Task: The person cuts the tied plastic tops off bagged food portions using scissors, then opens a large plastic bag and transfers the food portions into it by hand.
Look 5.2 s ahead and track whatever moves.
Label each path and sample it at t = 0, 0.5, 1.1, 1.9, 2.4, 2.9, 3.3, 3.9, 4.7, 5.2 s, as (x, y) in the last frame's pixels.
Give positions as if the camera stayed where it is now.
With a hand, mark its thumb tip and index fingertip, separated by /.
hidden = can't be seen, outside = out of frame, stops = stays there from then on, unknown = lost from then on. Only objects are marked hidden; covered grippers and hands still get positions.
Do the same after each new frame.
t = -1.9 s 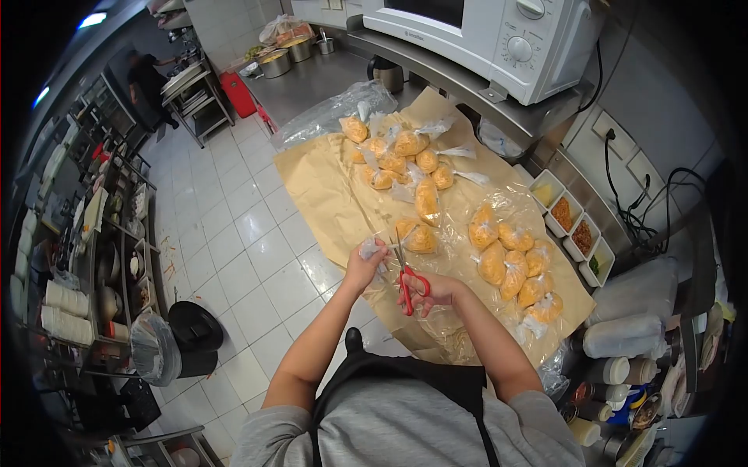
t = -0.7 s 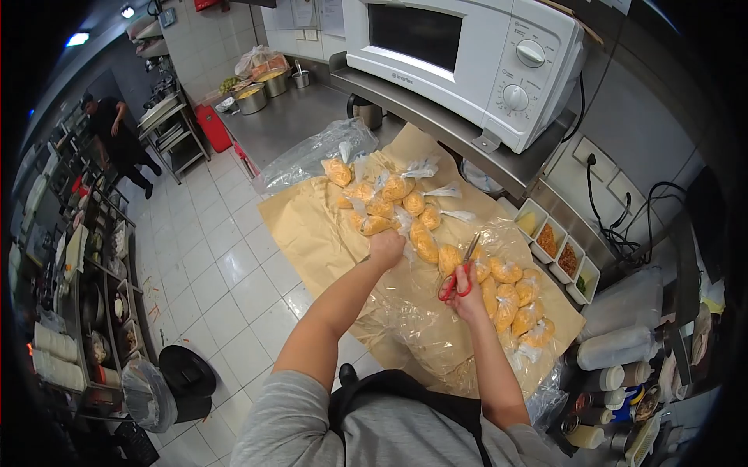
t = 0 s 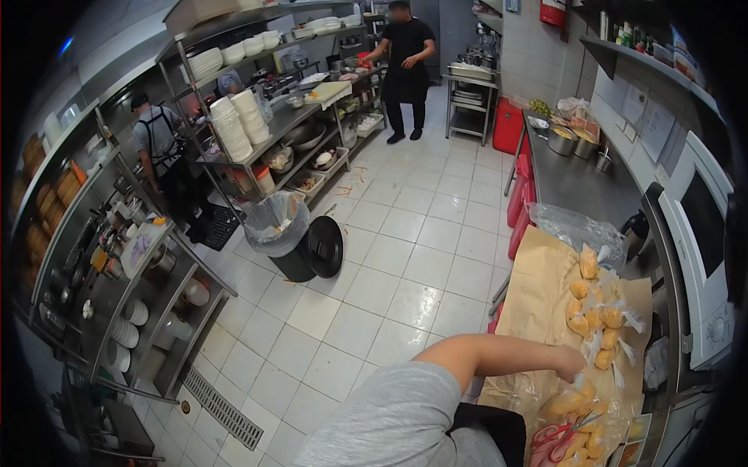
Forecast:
red-handled scissors: (563, 433) (533, 435) (532, 435) (541, 389) (560, 385) (564, 396) (544, 393) (552, 357) (554, 354) (549, 320)
bunch of plastic bag tops: (580, 379) (566, 374) (563, 377) (548, 364) (552, 370) (595, 301) (579, 331) (562, 329) (563, 317) (547, 302)
small bag of orange food: (567, 403) hidden hidden (556, 386) (569, 386) (581, 385) stops
left hand: (569, 383)/(567, 375) (558, 380)/(557, 371) (557, 378)/(560, 372) (547, 366)/(550, 362) (552, 369)/(557, 362) (596, 312)/(594, 301) (581, 346)/(574, 345) (565, 342)/(558, 342) (564, 325)/(553, 321) (550, 308)/(545, 309)
right hand: (575, 430)/(568, 414) (542, 426)/(533, 412) (534, 430)/(529, 416) (548, 394)/(536, 377) (565, 379)/(554, 380) (568, 390)/(560, 387) (551, 402)/(537, 387) (556, 351)/(549, 352) (553, 354)/(549, 350) (553, 312)/(539, 323)

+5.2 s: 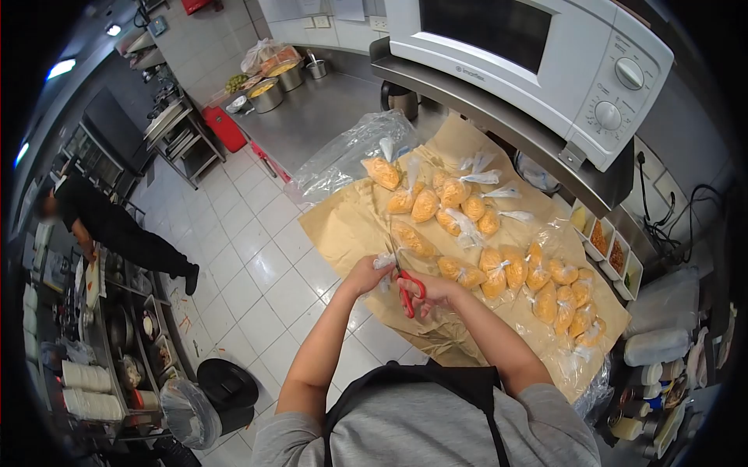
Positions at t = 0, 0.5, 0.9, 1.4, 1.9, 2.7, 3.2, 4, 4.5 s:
red-handled scissors: (404, 283) (399, 276) (415, 263) (440, 267) (470, 292) (427, 282) (433, 254) (545, 287) (379, 318)
bunch of plastic bag tops: (385, 263) (382, 260) (379, 226) (478, 165) (428, 223) (399, 250) (358, 282) (373, 315) (349, 371)
small bag of orange food: (413, 239) (414, 241) (449, 229) (449, 229) hidden hidden hidden hidden hidden
small bag of orange food: (453, 193) (453, 193) (453, 193) (470, 190) (446, 228) (441, 255) hidden hidden hidden
left hand: (393, 266)/(391, 268) (391, 265)/(390, 266) (396, 230)/(396, 228) (479, 170)/(477, 159) (439, 224)/(432, 223) (418, 255)/(414, 262) (383, 273)/(383, 286) (354, 332)/(360, 334) (322, 387)/(331, 393)
right hand: (399, 279)/(400, 290) (396, 270)/(392, 281) (406, 264)/(410, 267) (427, 269)/(433, 257) (484, 291)/(460, 292) (424, 279)/(419, 289) (429, 271)/(443, 246) (525, 279)/(548, 262) (365, 326)/(369, 293)

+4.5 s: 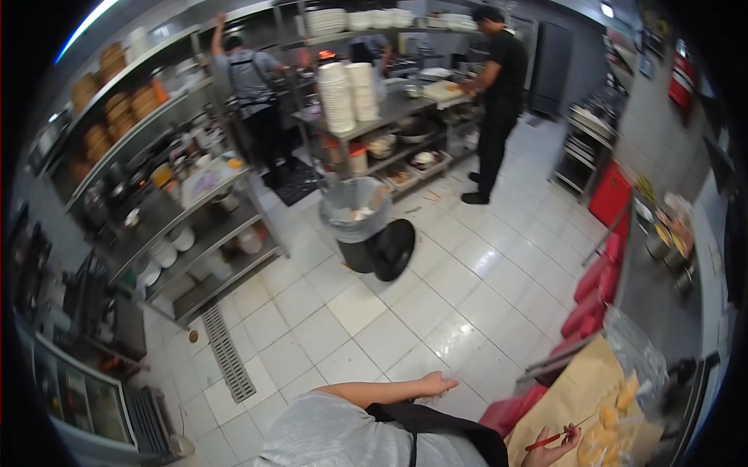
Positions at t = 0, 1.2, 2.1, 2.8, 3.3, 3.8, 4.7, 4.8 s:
red-handled scissors: (554, 438) hidden hidden hidden (495, 178) (489, 161) (471, 169) (469, 167)
bunch of plastic bag tops: (442, 388) (354, 312) (359, 213) (359, 213) (359, 213) (359, 213) hidden hidden
left hand: (456, 381)/(445, 387) (356, 287)/(349, 294) (368, 172)/(350, 168) (417, 205)/(404, 204) (427, 195)/(417, 197) (438, 171)/(434, 176) (510, 214)/(511, 221) (515, 214)/(516, 219)
right hand: (546, 428)/(575, 427) (470, 354)/(481, 354) (479, 249)/(489, 250) (518, 210)/(523, 210) (494, 178)/(494, 179) (491, 162)/(490, 164) (478, 168)/(471, 170) (476, 171)/(469, 173)

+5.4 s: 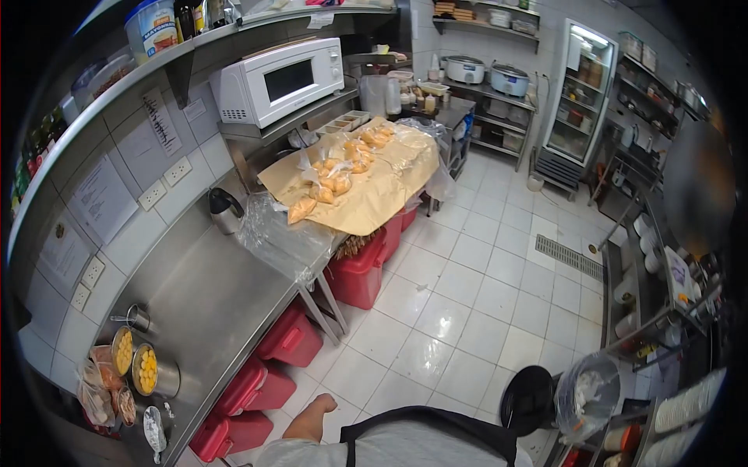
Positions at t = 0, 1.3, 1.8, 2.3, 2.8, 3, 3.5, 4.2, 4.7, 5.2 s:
red-handled scissors: hidden (425, 157) (414, 145) (396, 146) (393, 138) (397, 143) (399, 149) (399, 151) (388, 160) (379, 161)
bunch of plastic bag tops: hidden hidden hidden (379, 156) (344, 158) (342, 154) (337, 142) (348, 142) (367, 169) (357, 172)
small bag of orange food: hidden (347, 157) (388, 146) stops
small bag of orange food: hidden hidden hidden hidden hidden hidden hidden (356, 148) (373, 162) (375, 162)
left hand: (336, 405)/(333, 404) (336, 141)/(338, 145) (382, 150)/(381, 152) (383, 152)/(382, 153) (348, 159)/(349, 158) (340, 166)/(337, 163) (341, 143)/(337, 143) (351, 139)/(349, 143) (370, 165)/(367, 167) (360, 170)/(358, 170)
right hand: (492, 442)/(497, 440) (423, 159)/(421, 164) (415, 139)/(417, 153) (395, 142)/(397, 153) (394, 139)/(391, 143) (400, 145)/(395, 150) (407, 149)/(400, 155) (409, 147)/(401, 160) (391, 154)/(391, 170) (378, 160)/(385, 167)

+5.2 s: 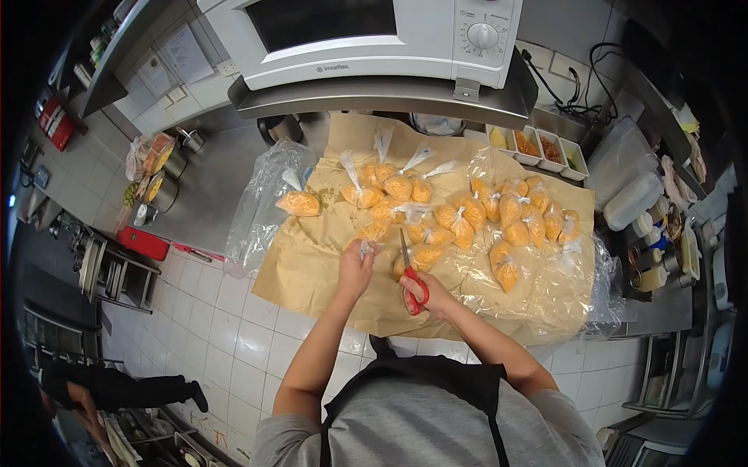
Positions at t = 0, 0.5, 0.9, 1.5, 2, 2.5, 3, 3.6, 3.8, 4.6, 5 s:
red-handled scissors: (410, 276) (417, 309) (382, 305) (382, 291) (352, 269) (377, 294) (359, 292) (372, 272) (347, 283) (344, 236) (350, 258)
bunch of plastic bag tops: (366, 249) (366, 208) (366, 167) (329, 233) (326, 243) (413, 175) (379, 137) (296, 230) (294, 236) (285, 177) (299, 163)
small bag of orange food: (373, 231) (373, 231) (373, 231) (356, 252) (360, 248) (362, 238) stops
small bag of orange food: (397, 187) (397, 187) (397, 187) (397, 187) (397, 187) (404, 201) (414, 180) (341, 231) stops
left hand: (373, 252)/(374, 248) (408, 214)/(406, 202) (378, 178)/(368, 185) (341, 238)/(339, 238) (338, 246)/(337, 247) (413, 183)/(407, 177) (386, 147)/(386, 141) (311, 229)/(315, 233) (308, 232)/(313, 235) (294, 183)/(285, 185) (302, 174)/(295, 173)
right hand: (403, 276)/(407, 290) (411, 316)/(417, 326) (372, 312)/(384, 313) (391, 284)/(380, 305) (350, 266)/(346, 281) (371, 299)/(377, 310) (353, 300)/(363, 311) (377, 270)/(369, 288) (346, 283)/(348, 301) (334, 234)/(339, 250) (344, 263)/(351, 274)

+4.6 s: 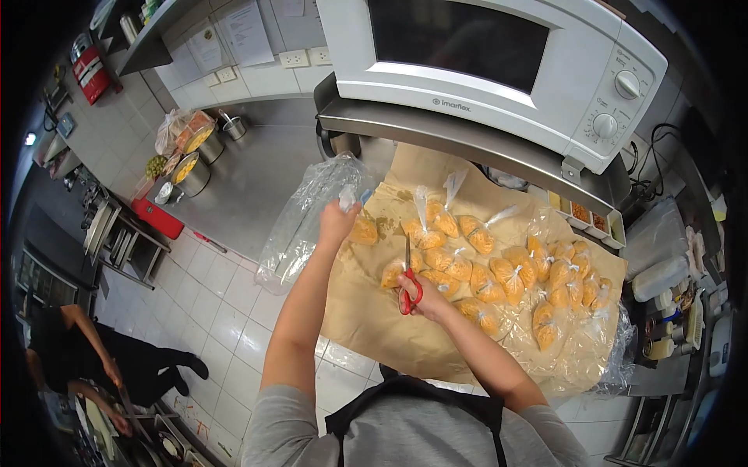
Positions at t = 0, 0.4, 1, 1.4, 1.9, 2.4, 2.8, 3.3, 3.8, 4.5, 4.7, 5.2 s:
red-handled scissors: (408, 278) (414, 305) (403, 337) (382, 318) (347, 306) (341, 292) (399, 284) (459, 247) (450, 236) (464, 228) (468, 226) (481, 219)
bunch of plastic bag tops: (348, 198) (364, 185) (375, 194) (335, 232) (312, 258) (310, 266) (361, 202) (433, 199) (449, 194) (341, 222) (360, 220) (458, 234)
small bag of orange food: (362, 229) (360, 230) (366, 233) (376, 250) (360, 272) (355, 267) (357, 268) hidden hidden hidden hidden hidden
left hand: (358, 208)/(345, 206) (367, 199)/(357, 195) (381, 202)/(368, 203) (352, 237)/(348, 243) (330, 265)/(326, 260) (327, 269)/(325, 264) (380, 209)/(370, 206) (439, 215)/(428, 209) (452, 208)/(448, 203) (357, 236)/(356, 234) (377, 239)/(370, 231) (459, 261)/(454, 250)
right hand: (400, 276)/(400, 291) (408, 309)/(411, 320) (398, 348)/(402, 353) (383, 325)/(377, 332) (346, 297)/(347, 324) (332, 288)/(334, 301) (393, 293)/(398, 306) (453, 274)/(472, 243) (444, 244)/(449, 234) (439, 177)/(447, 168) (431, 185)/(440, 177) (470, 221)/(469, 206)

